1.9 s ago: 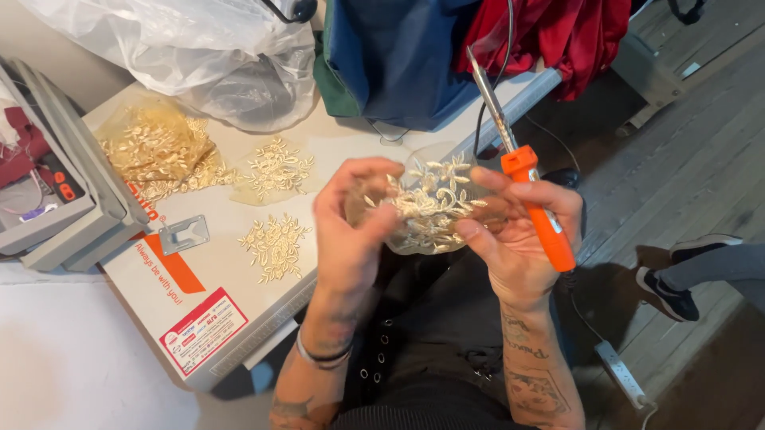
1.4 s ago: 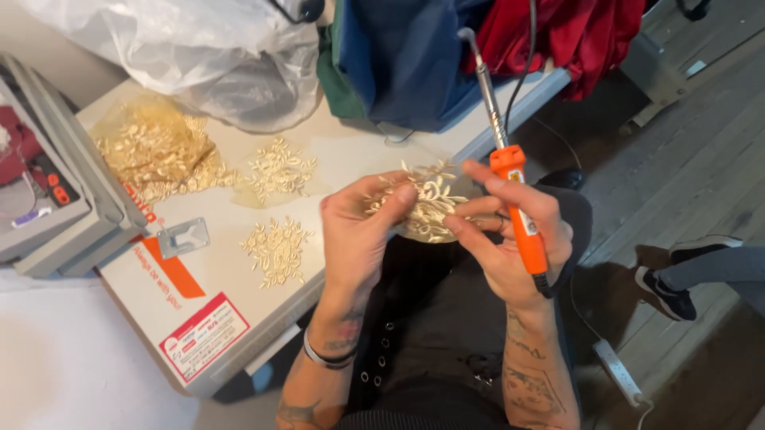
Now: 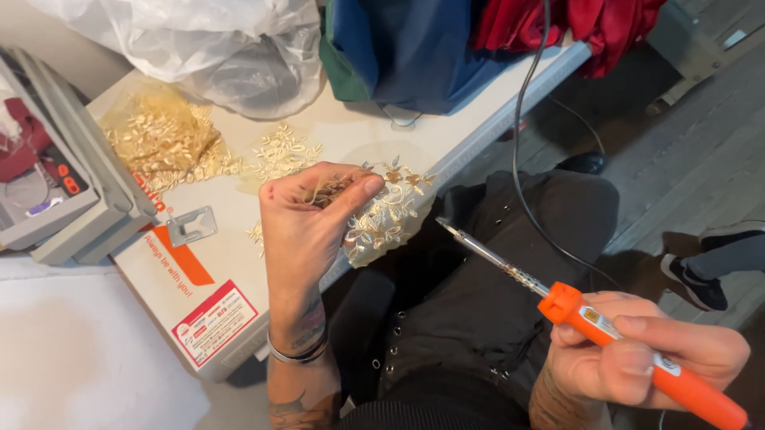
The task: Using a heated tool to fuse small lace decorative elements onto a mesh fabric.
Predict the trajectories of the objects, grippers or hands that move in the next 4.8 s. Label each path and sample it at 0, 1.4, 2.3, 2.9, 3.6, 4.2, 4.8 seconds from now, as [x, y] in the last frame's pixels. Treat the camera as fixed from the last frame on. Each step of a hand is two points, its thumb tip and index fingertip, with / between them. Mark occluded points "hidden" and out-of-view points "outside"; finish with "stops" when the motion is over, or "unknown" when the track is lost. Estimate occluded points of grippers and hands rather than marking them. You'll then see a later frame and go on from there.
orange soldering iron: [563, 305] [521, 282] [514, 292] [527, 293] [530, 287] [537, 293] [527, 288]
gold lace applique on mesh: [380, 209] [388, 219] [374, 215] [396, 222] [400, 229] stops
left hand: [375, 178]/[373, 178] [384, 188]/[382, 187] [365, 184]/[364, 185] [393, 195]/[391, 192] [398, 203]/[398, 199] [398, 209]/[396, 198] [403, 212]/[398, 201]
right hand: [648, 331]/[657, 305] [572, 309]/[597, 288] [571, 306]/[586, 295] [587, 316]/[600, 299] [591, 304]/[605, 293] [604, 307]/[616, 300] [590, 301]/[605, 296]

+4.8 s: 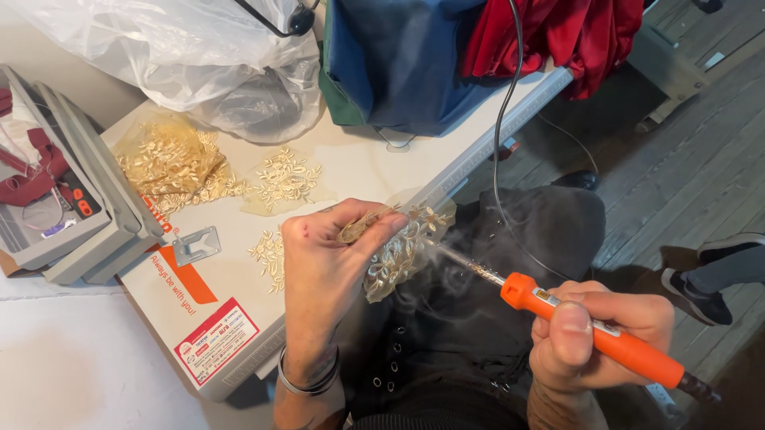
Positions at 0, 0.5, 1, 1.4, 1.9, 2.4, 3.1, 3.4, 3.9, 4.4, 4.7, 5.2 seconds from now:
orange soldering iron: [520, 291] [522, 288] [523, 286] [528, 296] [494, 311] [496, 307] [505, 307] [502, 300] [499, 305] [513, 334] [501, 317] [496, 307]
gold lace applique on mesh: [399, 242] [401, 246] [400, 247] [392, 242] [390, 243] [392, 243] [385, 248] stops
left hand: [400, 221]/[395, 211] [401, 221]/[396, 212] [402, 222]/[397, 214] [389, 217]/[385, 208] [387, 217]/[383, 211] [390, 217]/[385, 211] [383, 222]/[381, 218] [387, 220]/[383, 213] [385, 221]/[381, 214] [376, 221]/[374, 214] [377, 223]/[375, 216] [386, 222]/[382, 215]
right hand: [579, 302]/[595, 297] [578, 297]/[593, 293] [578, 298]/[591, 297] [583, 314]/[597, 306] [514, 340]/[554, 334] [519, 336]/[556, 330] [541, 343]/[575, 326] [533, 333]/[570, 321] [526, 337]/[553, 319] [550, 361]/[576, 350] [529, 353]/[566, 342] [524, 338]/[562, 330]

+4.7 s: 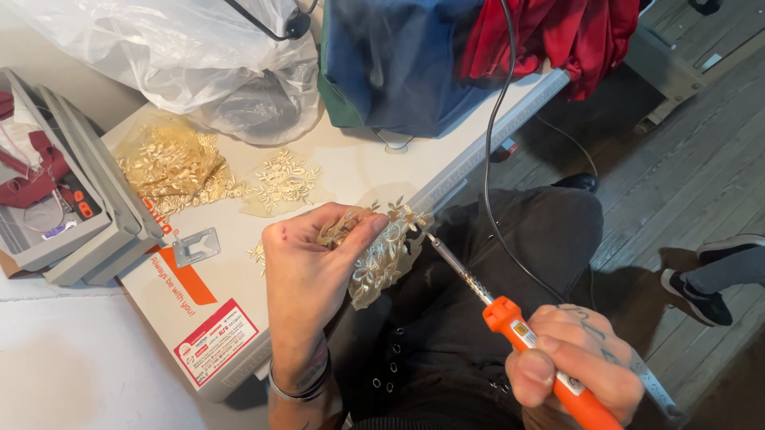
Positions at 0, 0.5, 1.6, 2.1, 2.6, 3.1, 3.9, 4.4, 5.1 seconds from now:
orange soldering iron: [502, 315] [497, 306] [514, 300] [511, 294] [511, 290] [523, 306] [522, 291] [537, 304] [526, 297]
gold lace applique on mesh: [380, 245] [385, 248] [370, 246] [375, 249] [375, 247] [372, 255] stops
left hand: [379, 221]/[377, 215] [388, 220]/[383, 213] [371, 219]/[369, 212] [379, 224]/[375, 217] [381, 221]/[377, 212] [373, 229]/[371, 221] [384, 234]/[382, 226] [380, 234]/[376, 234] [384, 237]/[380, 234]
right hand: [531, 352]/[568, 341] [526, 337]/[563, 329] [572, 337]/[589, 319] [555, 334]/[582, 307] [559, 321]/[583, 308] [571, 332]/[592, 316] [571, 319]/[594, 304] [606, 317]/[612, 312] [584, 317]/[597, 305]

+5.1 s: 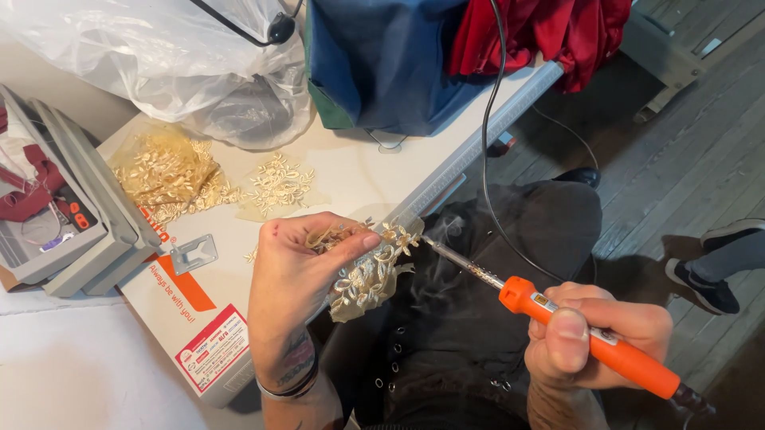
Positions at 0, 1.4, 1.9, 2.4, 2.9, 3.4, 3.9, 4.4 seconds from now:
gold lace applique on mesh: [365, 263] [370, 266] [370, 266] [370, 267] [372, 267] [378, 271] [371, 263] [372, 266]
left hand: [375, 239]/[372, 237] [379, 239]/[376, 239] [379, 240]/[376, 237] [381, 240]/[377, 238] [381, 240]/[378, 238] [390, 249]/[386, 246] [386, 239]/[382, 237] [387, 242]/[383, 240]
right hand: [576, 313]/[592, 300] [594, 306]/[603, 297] [592, 307]/[600, 300] [591, 320]/[603, 307] [588, 313]/[597, 305] [589, 314]/[599, 301] [601, 314]/[609, 306] [568, 310]/[583, 303]

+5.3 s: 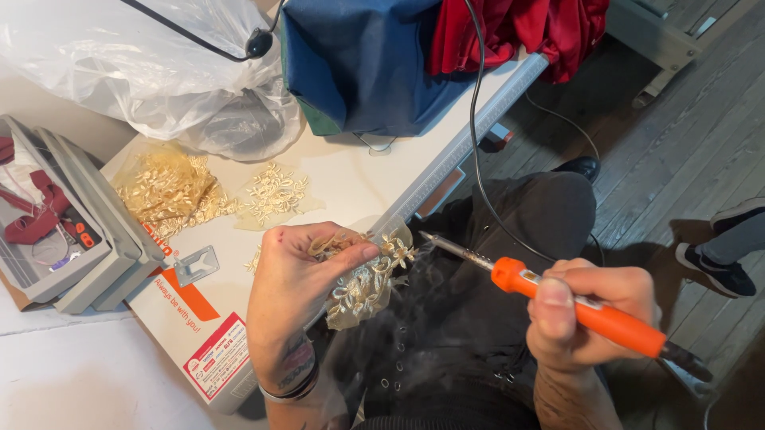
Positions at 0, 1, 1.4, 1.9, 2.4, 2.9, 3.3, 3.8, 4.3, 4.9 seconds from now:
orange soldering iron: [510, 275] [499, 290] [495, 294] [494, 292] [519, 290] [499, 294] [491, 285] [488, 279] [508, 292] [543, 313]
right hand: [558, 282]/[576, 279] [545, 300]/[564, 291] [539, 300]/[560, 295] [536, 301]/[560, 292] [575, 294]/[591, 288] [557, 304]/[577, 292] [545, 290]/[561, 282] [535, 284]/[550, 279] [568, 304]/[579, 289] [620, 343]/[617, 321]

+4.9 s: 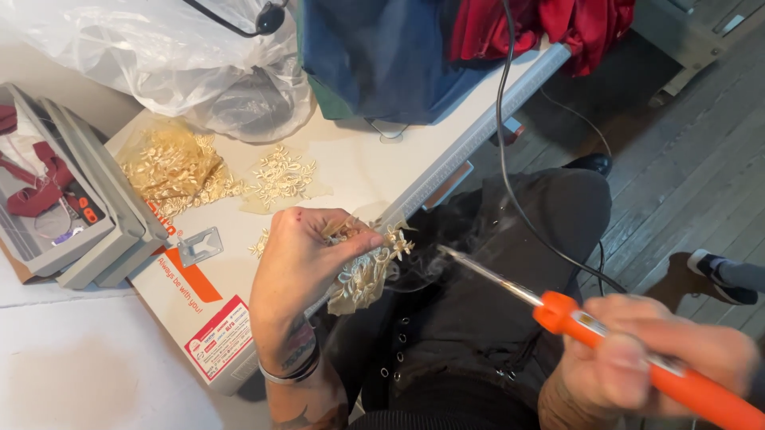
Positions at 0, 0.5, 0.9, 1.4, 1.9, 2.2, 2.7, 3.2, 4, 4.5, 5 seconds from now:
orange soldering iron: [556, 313] [502, 283] [500, 279] [515, 270] [540, 251] [480, 186] [513, 156] [567, 292] [503, 281] [496, 279] [522, 299]
gold lace applique on mesh: [363, 258] [367, 266] [369, 265] [371, 271] [370, 275] [392, 279] [391, 226] [337, 203] [353, 207] [356, 211] [343, 200]
left hand: [378, 239]/[373, 235] [386, 247]/[381, 243] [387, 248]/[381, 246] [390, 254]/[384, 248] [392, 263]/[382, 256] [418, 281]/[397, 278] [384, 214]/[391, 204] [328, 187]/[332, 195] [348, 201]/[349, 196] [353, 204]/[353, 196] [338, 192]/[338, 191]
right hand: [638, 348]/[632, 325] [547, 292]/[567, 284] [546, 287]/[566, 279] [572, 279]/[584, 271] [599, 279]/[599, 253] [430, 251]/[446, 233] [443, 211]/[490, 189] [656, 348]/[644, 294] [569, 311]/[582, 285] [559, 311]/[580, 278] [597, 319]/[601, 302]

